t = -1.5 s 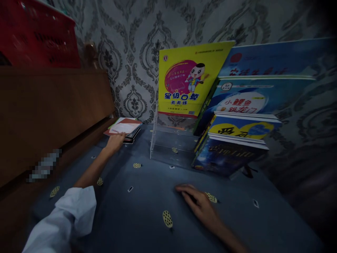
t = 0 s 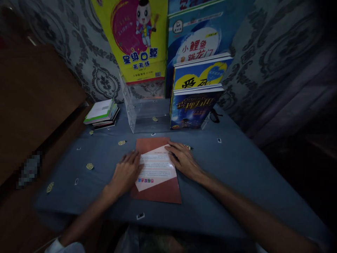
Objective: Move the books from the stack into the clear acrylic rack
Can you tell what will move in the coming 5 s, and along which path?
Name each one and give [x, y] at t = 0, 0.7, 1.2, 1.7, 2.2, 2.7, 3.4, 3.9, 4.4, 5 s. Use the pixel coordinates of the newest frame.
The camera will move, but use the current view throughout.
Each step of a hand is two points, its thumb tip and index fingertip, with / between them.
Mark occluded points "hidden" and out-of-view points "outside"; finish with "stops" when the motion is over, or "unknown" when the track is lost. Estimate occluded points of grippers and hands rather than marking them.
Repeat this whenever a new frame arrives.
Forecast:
left hand: [141, 164]/[142, 156] [152, 149]/[156, 142] [165, 145]/[174, 139] [165, 146]/[173, 142] [168, 158]/[178, 155] [170, 217]/[188, 204] [145, 165]/[154, 158] [138, 144]/[144, 141] [134, 169]/[140, 162] [127, 204]/[135, 195]
right hand: [170, 153]/[163, 148] [170, 155]/[163, 149] [171, 155]/[162, 150] [178, 146]/[170, 136] [172, 146]/[165, 139] [170, 150]/[164, 141] [169, 150]/[163, 144] [161, 154]/[155, 148] [146, 157]/[140, 149] [131, 175]/[127, 163]

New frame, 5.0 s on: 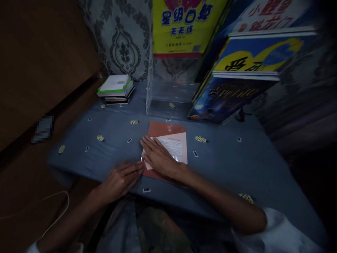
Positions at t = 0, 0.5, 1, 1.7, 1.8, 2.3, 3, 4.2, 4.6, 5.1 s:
orange and white picture puzzle book: [165, 152] [165, 152] [165, 152] [165, 152] [165, 152] [168, 162] [185, 149] [171, 145] stops
left hand: [138, 177]/[147, 172] [140, 176]/[149, 171] [158, 149]/[163, 139] [166, 192]/[178, 179] [159, 188]/[168, 172] [146, 194]/[154, 176] [149, 146]/[155, 131] [153, 139]/[153, 133] [156, 132]/[158, 125] [160, 129]/[162, 123]
right hand: [143, 154]/[138, 142] [169, 137]/[172, 125] [171, 137]/[172, 126] [172, 138]/[167, 130] [172, 142]/[166, 135] [180, 217]/[172, 178] [207, 157]/[195, 151] [188, 150]/[191, 155] [185, 147]/[182, 145] [185, 147]/[181, 145]

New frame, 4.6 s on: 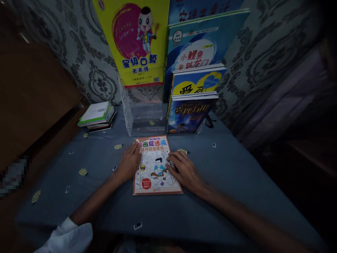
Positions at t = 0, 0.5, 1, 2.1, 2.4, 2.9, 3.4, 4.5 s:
left hand: [140, 154]/[141, 145] [143, 149]/[144, 142] [158, 147]/[161, 140] [166, 145]/[171, 144] [168, 154]/[174, 153] [168, 196]/[181, 196] [162, 172]/[169, 166] [129, 182]/[139, 175]
right hand: [168, 164]/[164, 163] [168, 164]/[164, 163] [168, 165]/[166, 163] [174, 145]/[164, 137] [172, 143]/[164, 139] [167, 147]/[165, 140] stops

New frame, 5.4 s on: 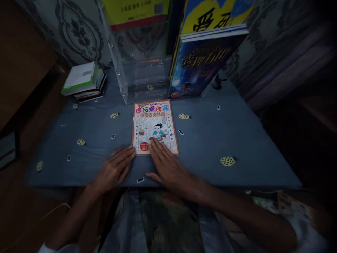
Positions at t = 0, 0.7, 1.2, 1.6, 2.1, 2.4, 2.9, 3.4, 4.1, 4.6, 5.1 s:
orange and white picture puzzle book: [154, 128] [154, 128] [154, 128] [154, 128] [154, 128] [154, 128] [154, 128] [150, 129] [151, 136] [148, 139] [150, 131]
left hand: [129, 163]/[139, 153] [145, 136]/[148, 126] [162, 116]/[162, 105] [171, 124]/[174, 109] [167, 117]/[165, 104] [161, 125]/[162, 110] [159, 163]/[165, 139] [156, 162]/[161, 154] [141, 133]/[139, 122] [130, 117]/[134, 120] [127, 117]/[132, 110]
right hand: [142, 173]/[144, 144] [162, 170]/[162, 146] [163, 170]/[162, 147] [163, 169]/[161, 147] [164, 169]/[161, 147] [164, 169]/[161, 147] [165, 168]/[164, 146] [136, 139]/[136, 126] [162, 142]/[158, 128] [164, 142]/[160, 127] [168, 121]/[167, 121]

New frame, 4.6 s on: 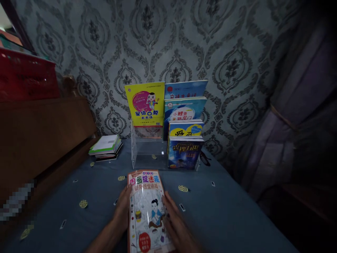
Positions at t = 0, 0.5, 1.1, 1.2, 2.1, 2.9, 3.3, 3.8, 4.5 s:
orange and white picture puzzle book: [148, 210] [150, 199] [147, 112] [147, 113] [147, 118] [148, 121] stops
left hand: [135, 182]/[137, 185] [135, 182]/[138, 176] [132, 111]/[132, 105] [132, 113]/[132, 108] [133, 115]/[133, 115] [132, 115]/[134, 119] [131, 115]/[133, 119] stops
right hand: [164, 217]/[161, 198] [165, 191]/[165, 192] [164, 116]/[162, 113] [163, 117]/[161, 114] unknown

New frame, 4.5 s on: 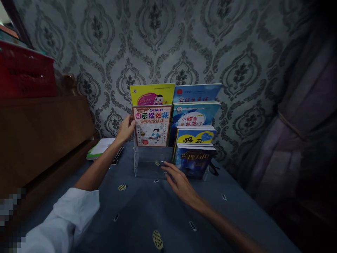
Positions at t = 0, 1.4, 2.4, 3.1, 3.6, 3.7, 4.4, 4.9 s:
thin white booklet: [102, 146] [102, 146] [106, 147] [104, 173] [135, 213] [136, 220] [155, 220] [155, 219]
left hand: [134, 121]/[136, 121] [123, 133]/[125, 129] [104, 158]/[107, 157] [105, 193]/[112, 189] [152, 224]/[155, 221] [141, 212]/[144, 205] [139, 207]/[141, 202] [143, 202]/[144, 190]
right hand: [167, 175]/[160, 168] [164, 188]/[158, 181] [164, 195]/[158, 191] [164, 196]/[158, 192] [163, 199]/[157, 195] [163, 200]/[156, 196] [160, 209]/[151, 202] [157, 215]/[149, 203]

